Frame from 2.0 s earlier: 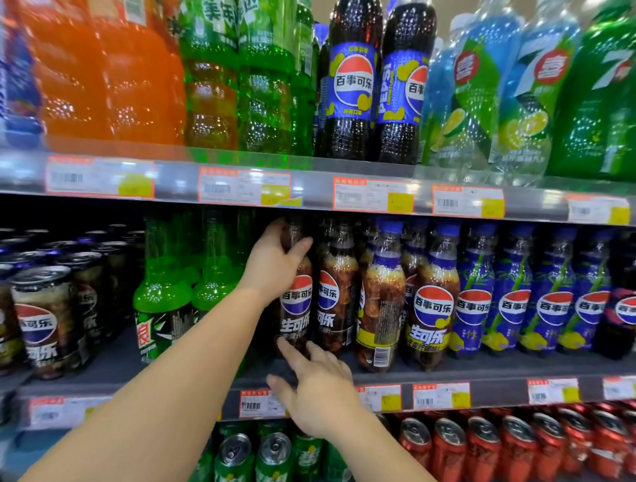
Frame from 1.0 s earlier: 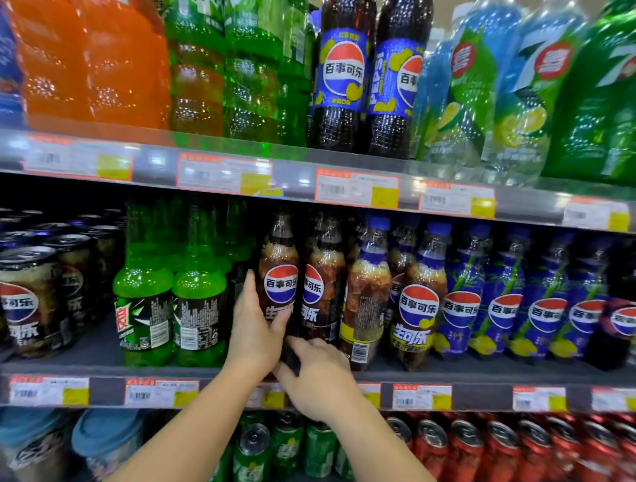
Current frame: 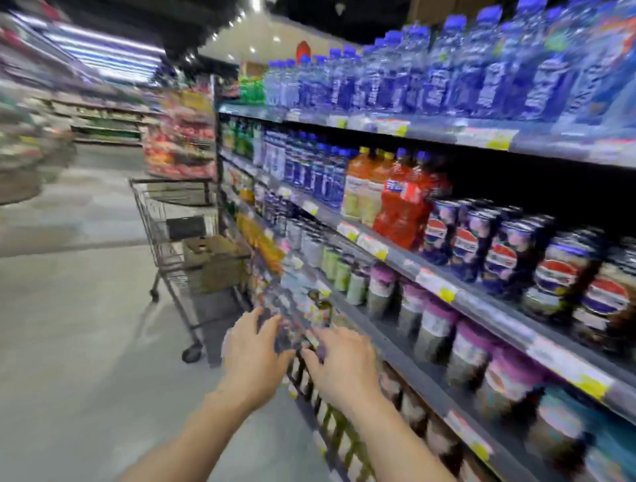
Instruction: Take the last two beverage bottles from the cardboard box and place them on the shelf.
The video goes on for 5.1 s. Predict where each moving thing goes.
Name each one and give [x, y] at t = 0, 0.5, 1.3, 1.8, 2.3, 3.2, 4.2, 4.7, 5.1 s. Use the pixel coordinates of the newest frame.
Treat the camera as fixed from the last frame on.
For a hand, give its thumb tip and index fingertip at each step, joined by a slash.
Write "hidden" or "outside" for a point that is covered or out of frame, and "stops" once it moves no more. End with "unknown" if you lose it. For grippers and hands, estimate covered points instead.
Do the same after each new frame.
black-capped Pepsi bottle: hidden [201, 251] [201, 251] [201, 251] [201, 251] [202, 250] [203, 229] [220, 197] [225, 237]
black-capped Pepsi bottle: hidden hidden hidden [199, 296] [199, 296] [202, 304] [221, 275] [257, 250] [244, 348]
left hand: [295, 347]/[278, 313] [204, 264]/[192, 243] [163, 212]/[158, 201] [192, 216]/[190, 210] [189, 227]/[193, 222] [196, 243]/[203, 241] [204, 225]/[208, 223] [225, 183]/[226, 182] [229, 197]/[225, 195]
right hand: [304, 347]/[312, 335] [211, 257]/[216, 246] [166, 205]/[174, 199] [200, 211]/[207, 208] [196, 227]/[202, 226] [188, 252]/[191, 252] [204, 228]/[210, 226] [219, 190]/[220, 188] [188, 218]/[193, 230]

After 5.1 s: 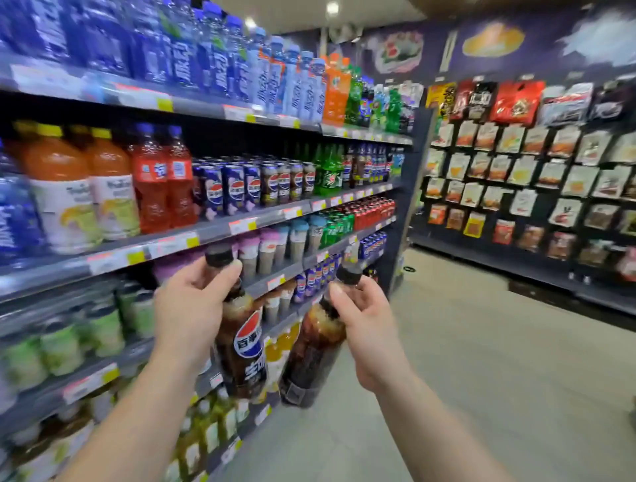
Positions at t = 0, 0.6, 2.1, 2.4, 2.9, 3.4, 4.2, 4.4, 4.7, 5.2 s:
black-capped Pepsi bottle: [238, 333] [382, 237] [358, 166] [352, 167] [343, 169] stops
black-capped Pepsi bottle: [318, 343] [412, 257] [349, 170] stops
left hand: [239, 264]/[239, 266] [391, 208]/[394, 207] [356, 149]/[359, 148] [353, 156]/[350, 148] [350, 184]/[342, 170] [348, 182]/[341, 170] [348, 183]/[339, 171] stops
right hand: [325, 287]/[337, 282] [421, 219]/[420, 216] [358, 151]/[352, 149] [356, 158]/[354, 149] [357, 190]/[353, 183] [354, 187]/[350, 180] [354, 193]/[351, 183] stops

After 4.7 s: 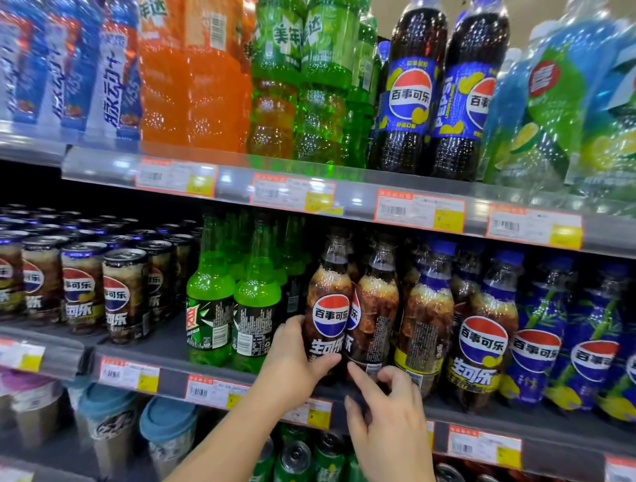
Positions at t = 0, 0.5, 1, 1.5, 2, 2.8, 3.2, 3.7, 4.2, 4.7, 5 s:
blue-capped lemon Pepsi bottle: [426, 320] [426, 320] [426, 320] [426, 320] [426, 320] [433, 321] [445, 321] [433, 318] [424, 318] [422, 320] [417, 320]
left hand: [341, 355]/[313, 317] [339, 364]/[311, 317] [365, 379]/[349, 332] [385, 388]/[381, 350] [394, 389]/[379, 338] [458, 426]/[440, 390] [451, 414]/[448, 385] [426, 392]/[420, 351] [401, 384]/[397, 353] [399, 393]/[387, 362] [399, 393]/[385, 359]
right hand: [345, 422]/[348, 375] [343, 410]/[348, 366] [373, 408]/[383, 366] [401, 429]/[412, 371] [413, 435]/[417, 377] [469, 436]/[467, 393] [452, 390]/[462, 350] [419, 376]/[437, 346] [415, 379]/[434, 345] [405, 377]/[431, 349] [406, 381]/[425, 345]

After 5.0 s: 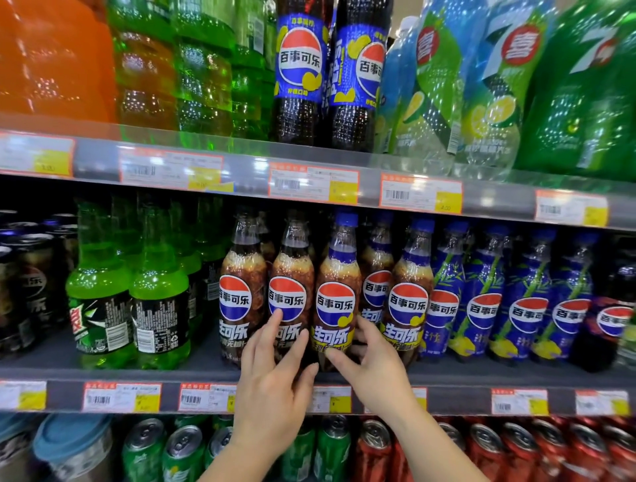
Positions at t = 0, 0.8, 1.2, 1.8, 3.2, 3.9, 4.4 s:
blue-capped lemon Pepsi bottle: [408, 297] [409, 296] [400, 296] [396, 297] stops
left hand: [313, 366]/[304, 335] [364, 347]/[347, 326] [440, 351]/[401, 316] [420, 351]/[388, 312] [413, 316]/[376, 297] [336, 346]/[317, 316] [335, 341]/[323, 309]
right hand: [323, 353]/[344, 316] [399, 342]/[416, 316] [401, 346]/[415, 312] [413, 349]/[419, 318] [389, 339]/[410, 303] [348, 368]/[338, 331] [343, 357]/[336, 314]

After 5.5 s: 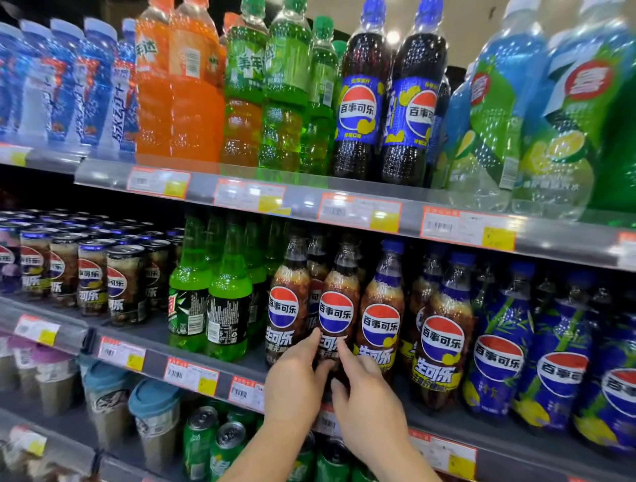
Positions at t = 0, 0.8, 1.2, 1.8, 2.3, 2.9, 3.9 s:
left hand: [333, 358]/[320, 322] [297, 351]/[273, 306] [295, 351]/[271, 304] [292, 357]/[275, 303] [313, 369]/[295, 322] [351, 384]/[353, 355] [399, 414]/[393, 371]
right hand: [331, 374]/[337, 327] [318, 377]/[320, 331] [315, 375]/[320, 331] [316, 378]/[316, 335] [327, 379]/[355, 332] [358, 389]/[367, 348] [417, 387]/[452, 366]

